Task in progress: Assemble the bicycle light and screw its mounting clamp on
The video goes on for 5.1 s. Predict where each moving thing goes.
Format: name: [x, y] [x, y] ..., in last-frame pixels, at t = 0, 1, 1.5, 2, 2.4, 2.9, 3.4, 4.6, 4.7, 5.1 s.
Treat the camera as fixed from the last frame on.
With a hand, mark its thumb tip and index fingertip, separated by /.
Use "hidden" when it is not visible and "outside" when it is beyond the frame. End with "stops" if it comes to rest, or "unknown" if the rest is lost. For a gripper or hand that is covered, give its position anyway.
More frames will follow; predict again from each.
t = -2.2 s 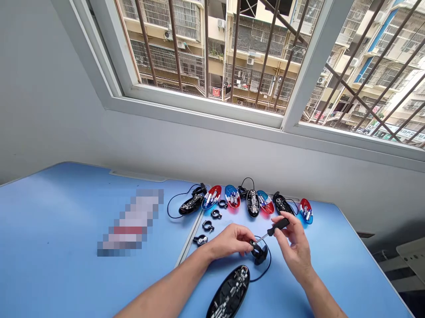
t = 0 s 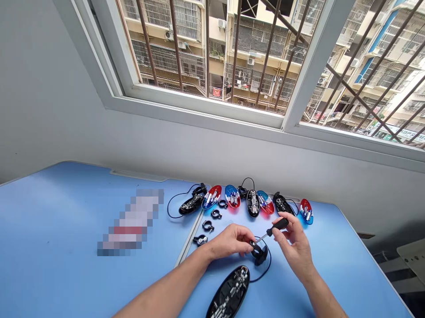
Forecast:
left hand: [255, 251]/[257, 247] [254, 251]/[257, 247] [254, 251]/[258, 246] [254, 252]/[257, 247] [254, 250]/[257, 246] [255, 247]/[258, 246] [255, 247]/[257, 245] [252, 243]/[253, 236] stops
right hand: [276, 230]/[279, 215] [276, 228]/[281, 214] [276, 228]/[281, 213] [276, 229]/[279, 214] [279, 227]/[283, 212] [279, 226]/[282, 213] stops

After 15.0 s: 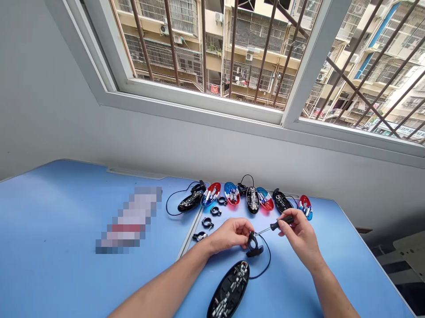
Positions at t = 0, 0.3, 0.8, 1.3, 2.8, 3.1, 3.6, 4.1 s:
left hand: [249, 244]/[253, 235] [250, 244]/[254, 235] [249, 245]/[254, 235] [249, 245]/[253, 236] [248, 240]/[260, 240] stops
right hand: [280, 221]/[283, 216] [278, 224]/[283, 210] [282, 220]/[285, 211] [279, 226]/[280, 213] [269, 228]/[273, 217] stops

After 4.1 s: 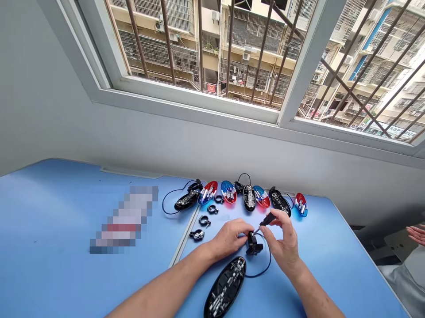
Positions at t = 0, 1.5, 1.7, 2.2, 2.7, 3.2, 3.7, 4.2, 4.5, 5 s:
black-handled screwdriver: [266, 221] [267, 223] [272, 218] [273, 222] [266, 229] [256, 226] stops
left hand: [244, 237]/[257, 238] [244, 238]/[257, 236] [243, 237]/[256, 235] [243, 237]/[255, 237] [243, 236]/[255, 236] [246, 236]/[257, 238] [246, 238]/[258, 241] [246, 239]/[257, 241] [246, 240]/[260, 240] [247, 242]/[256, 247]
right hand: [266, 226]/[271, 213] [270, 228]/[272, 214] [275, 221]/[279, 211] [273, 219]/[277, 221] [268, 232]/[268, 231] [258, 233]/[254, 235] [259, 235]/[254, 240] [260, 235]/[257, 241] [259, 236]/[257, 243] [259, 240]/[258, 247]

